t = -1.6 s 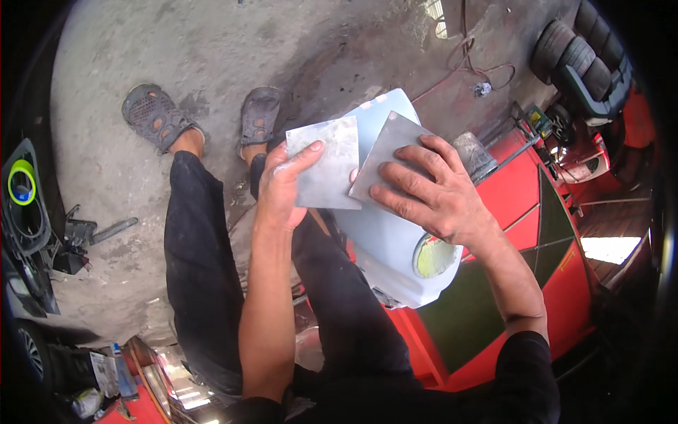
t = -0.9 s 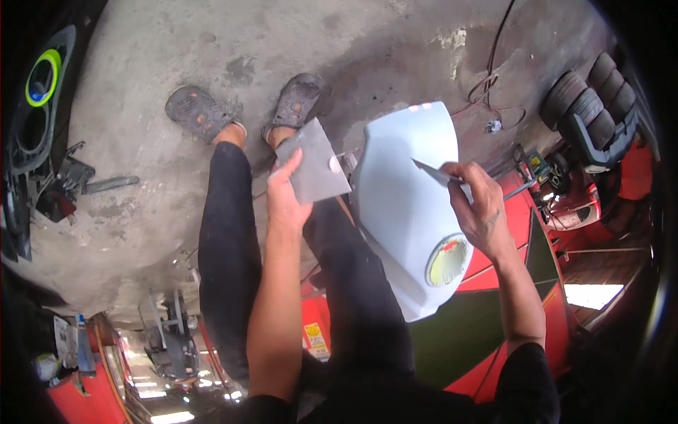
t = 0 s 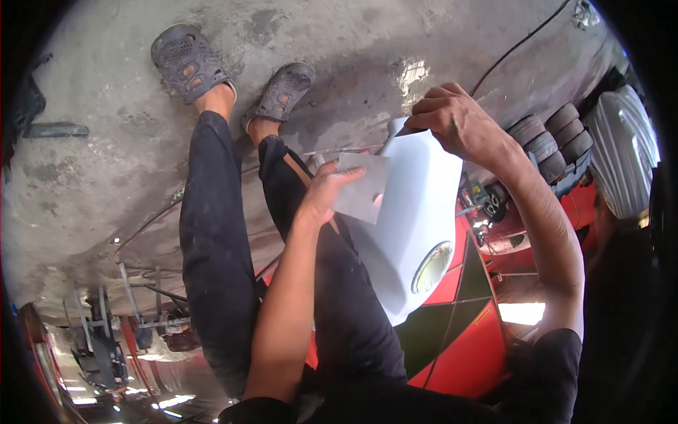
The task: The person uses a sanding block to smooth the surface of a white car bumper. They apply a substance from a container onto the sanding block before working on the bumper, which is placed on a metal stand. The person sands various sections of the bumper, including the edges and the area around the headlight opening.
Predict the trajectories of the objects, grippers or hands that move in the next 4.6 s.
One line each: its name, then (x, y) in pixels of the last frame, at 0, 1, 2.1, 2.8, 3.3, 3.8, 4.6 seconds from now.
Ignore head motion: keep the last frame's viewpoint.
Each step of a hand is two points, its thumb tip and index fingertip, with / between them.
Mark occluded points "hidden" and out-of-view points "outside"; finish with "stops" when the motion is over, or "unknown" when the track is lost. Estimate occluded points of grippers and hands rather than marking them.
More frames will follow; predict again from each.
metal putty spreader: (413, 125) (405, 105) (412, 105) (410, 108) (403, 106) (413, 102) (414, 108)
right hand: (432, 123)/(413, 126) (415, 120)/(402, 125) (428, 118)/(410, 123) (423, 120)/(406, 125) (413, 121)/(399, 126) (431, 117)/(412, 119) (429, 130)/(416, 121)

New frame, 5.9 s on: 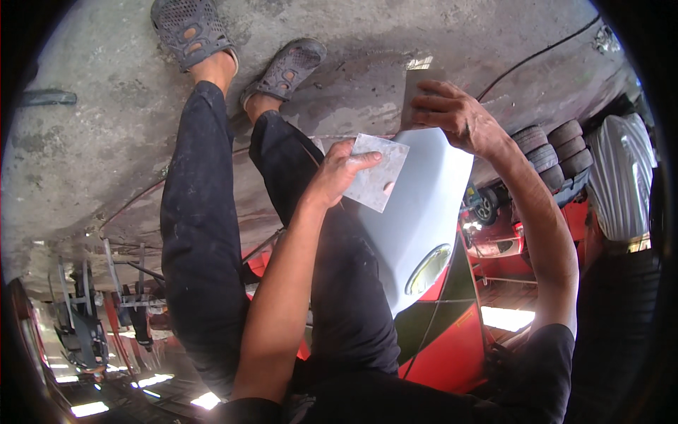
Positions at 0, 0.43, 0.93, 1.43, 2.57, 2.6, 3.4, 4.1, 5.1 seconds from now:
metal putty spreader: (375, 172) (375, 172) (375, 172) (376, 171) (374, 173) (374, 173) (365, 173) (382, 152) (370, 175)
metal putty spreader: (422, 100) (443, 104) (423, 97) (433, 105) (436, 106) (440, 108) (460, 153) (473, 181) (449, 157)
left hand: (379, 158)/(387, 144) (379, 157)/(386, 145) (380, 157)/(387, 143) (379, 157)/(385, 146) (379, 156)/(387, 145) (380, 156)/(387, 145) (369, 155)/(375, 148) (377, 133)/(385, 120) (372, 156)/(378, 145)
right hand: (436, 121)/(417, 118) (454, 131)/(436, 121) (436, 123)/(417, 117) (447, 130)/(424, 123) (448, 128)/(429, 121) (450, 130)/(432, 121) (463, 178)/(453, 161) (462, 207)/(461, 184) (439, 189)/(439, 158)

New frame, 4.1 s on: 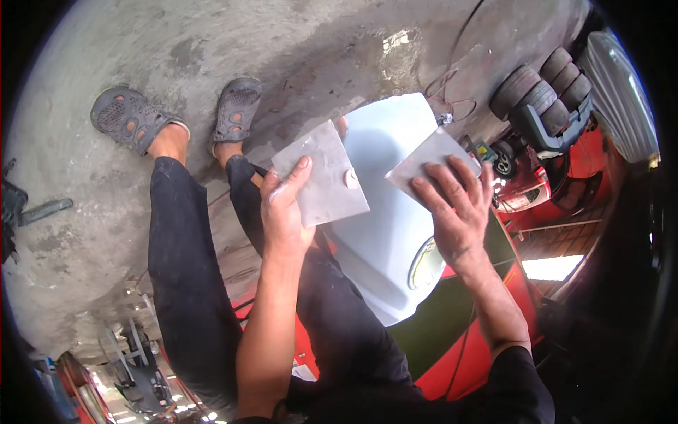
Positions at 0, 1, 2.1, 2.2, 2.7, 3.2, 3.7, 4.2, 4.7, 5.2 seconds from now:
metal putty spreader: (321, 175) (328, 193) (329, 191) (329, 191) (329, 191) (334, 193) (345, 194) (348, 193) (321, 184) (314, 184)
metal putty spreader: (432, 170) (401, 150) (396, 145) (397, 148) (396, 147) (403, 116) (387, 76) (361, 94) (322, 87) (350, 88)
left hand: (306, 160)/(316, 139) (321, 176)/(331, 159) (322, 174)/(331, 159) (322, 174)/(331, 160) (323, 175)/(332, 158) (326, 175)/(334, 158) (343, 176)/(350, 163) (343, 176)/(351, 161) (312, 168)/(322, 152) (302, 166)/(312, 148)
right hand: (429, 200)/(416, 179) (402, 186)/(388, 156) (392, 182)/(373, 151) (393, 186)/(373, 155) (392, 186)/(373, 156) (407, 149)/(392, 125) (380, 81)/(372, 83) (356, 94)/(351, 96) (328, 75)/(310, 63) (338, 76)/(320, 65)

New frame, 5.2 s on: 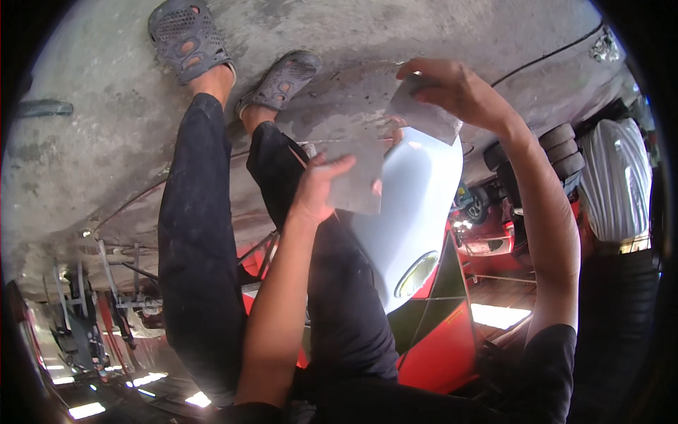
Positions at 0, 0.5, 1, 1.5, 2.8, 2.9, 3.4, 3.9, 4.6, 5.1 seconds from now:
metal putty spreader: (354, 177) (374, 195) (374, 197) (374, 197) (340, 140) (347, 159) (365, 190) (344, 169) (399, 211) (352, 308)
metal putty spreader: (426, 109) (401, 106) (400, 112) (402, 124) (437, 131) (428, 132) (426, 133) (455, 139) (429, 241) (409, 338)
left hand: (352, 157)/(360, 144) (379, 181)/(385, 169) (379, 181)/(384, 170) (380, 182)/(384, 168) (329, 122)/(332, 112) (345, 140)/(347, 132) (368, 171)/(374, 162) (341, 152)/(348, 144) (403, 161)/(402, 164) (355, 305)/(348, 271)
right hand: (421, 96)/(407, 79) (385, 86)/(375, 78) (390, 98)/(377, 94) (387, 106)/(380, 99) (439, 164)/(419, 140) (431, 166)/(405, 144) (429, 165)/(404, 150) (459, 171)/(445, 149) (437, 272)/(427, 262) (393, 362)/(403, 369)

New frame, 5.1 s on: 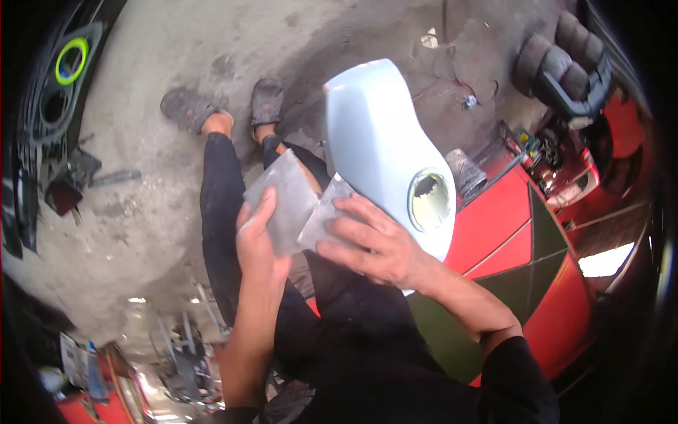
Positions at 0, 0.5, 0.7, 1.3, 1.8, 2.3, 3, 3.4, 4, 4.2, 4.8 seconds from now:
metal putty spreader: (284, 201) (325, 267) (338, 303) (379, 370) (393, 377) (331, 380) (340, 384) (359, 369) (339, 355) (340, 343) (400, 297)
metal putty spreader: (332, 215) (393, 275) (395, 319) (420, 365) (373, 382) (336, 406) (333, 388) (334, 381) (312, 348) (317, 337) (362, 306)
left hand: (267, 189)/(274, 176) (301, 287)/(301, 269) (339, 329)/(307, 287) (409, 364)/(393, 337) (422, 381)/(383, 380) (344, 380)/(337, 368) (355, 382)/(338, 378) (372, 369)/(365, 361) (345, 354)/(344, 348) (348, 340)/(347, 331) (403, 302)/(407, 287)
right hand: (345, 256)/(325, 244) (376, 319)/(382, 308) (375, 355)/(386, 348) (386, 399)/(417, 395) (359, 402)/(375, 394) (319, 416)/(337, 418) (324, 394)/(337, 391) (325, 386)/(336, 384) (306, 350)/(318, 344) (311, 338)/(323, 327) (356, 307)/(366, 295)

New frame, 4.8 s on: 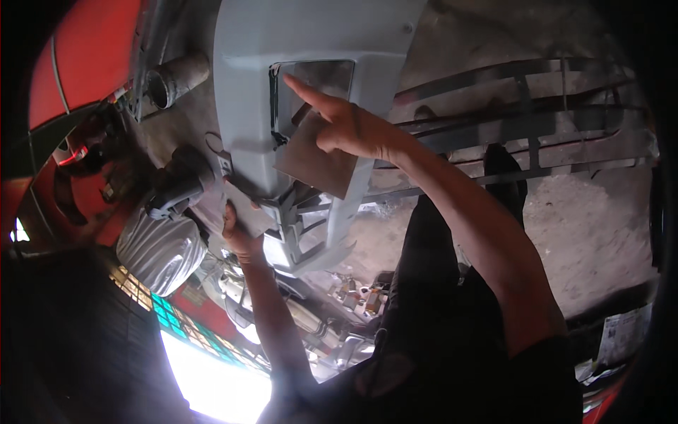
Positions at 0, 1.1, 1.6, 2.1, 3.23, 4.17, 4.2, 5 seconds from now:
metal putty spreader: (246, 210) (244, 213) (241, 214) (242, 216) (245, 213) (359, 142) (359, 138) (353, 131)
metal putty spreader: (317, 157) (297, 155) (295, 148) (297, 167) (463, 180) (457, 10) (455, 9) (460, 14)
left hand: (228, 207)/(226, 182) (227, 208)/(225, 184) (226, 208)/(224, 184) (225, 208)/(222, 185) (226, 212)/(230, 185) (349, 131)/(334, 106) (350, 125)/(335, 101) (348, 117)/(334, 94)
right hand: (336, 150)/(295, 87) (309, 145)/(280, 82) (308, 136)/(280, 73) (309, 159)/(277, 103) (475, 183)/(470, 160) outside outside outside

